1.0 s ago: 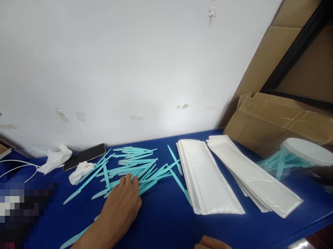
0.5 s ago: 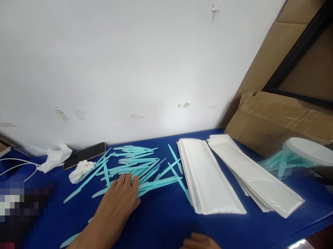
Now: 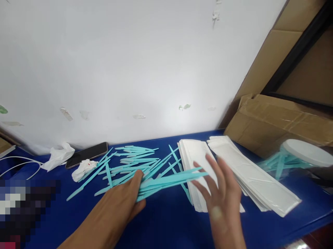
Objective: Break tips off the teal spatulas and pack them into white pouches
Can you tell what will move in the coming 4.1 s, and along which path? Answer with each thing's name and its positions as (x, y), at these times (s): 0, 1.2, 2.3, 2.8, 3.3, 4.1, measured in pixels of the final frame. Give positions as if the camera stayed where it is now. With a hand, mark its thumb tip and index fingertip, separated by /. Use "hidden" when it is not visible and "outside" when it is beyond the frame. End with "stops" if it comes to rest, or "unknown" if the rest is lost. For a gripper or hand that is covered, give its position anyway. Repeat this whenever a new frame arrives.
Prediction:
bunch of teal plastic spatulas: (155, 185) (144, 184) (147, 177) (146, 176) (145, 176) (149, 181)
single teal plastic spatula: hidden (146, 220) outside outside (177, 194) hidden
left hand: (135, 196)/(144, 176) (158, 178)/(156, 180) (158, 173)/(158, 179) unknown

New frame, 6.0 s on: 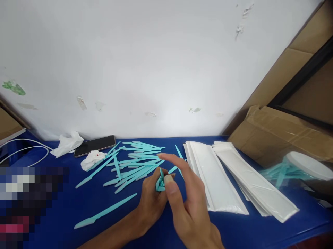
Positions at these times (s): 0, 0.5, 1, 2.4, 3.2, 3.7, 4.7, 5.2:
bunch of teal plastic spatulas: (161, 183) (156, 180) (150, 195) (151, 199) (151, 200) (154, 196) (154, 193) (151, 195)
left hand: (172, 180)/(168, 187) (165, 160)/(167, 175) (156, 176)/(161, 175) (150, 175)/(157, 176) (153, 176)/(162, 177) (156, 177)/(165, 177) (156, 176)/(160, 181) (159, 181)/(153, 202)
right hand: (168, 179)/(162, 158) (160, 195)/(166, 172) (154, 200)/(147, 199) (160, 195)/(157, 196) (152, 199)/(152, 199) (163, 195)/(162, 192) (169, 191)/(161, 197) (165, 194)/(160, 196)

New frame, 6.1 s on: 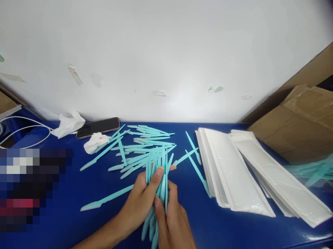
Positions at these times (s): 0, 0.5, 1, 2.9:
bunch of teal plastic spatulas: (158, 188) (159, 189) (163, 186) (216, 172)
single teal plastic spatula: hidden hidden (116, 194) (142, 183)
left hand: (166, 168)/(171, 170) (160, 165)/(169, 169) (139, 143)/(147, 141) (188, 202)/(186, 196)
right hand: (160, 193)/(161, 179) (156, 194)/(160, 174) (162, 191)/(164, 177) (203, 188)/(202, 176)

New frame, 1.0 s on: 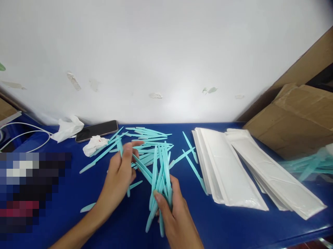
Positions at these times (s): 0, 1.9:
bunch of teal plastic spatulas: (161, 185) (211, 169)
single teal plastic spatula: (116, 194) (140, 182)
left hand: (136, 144)/(145, 142) (185, 200)/(184, 194)
right hand: (159, 190)/(162, 177) (198, 185)/(197, 174)

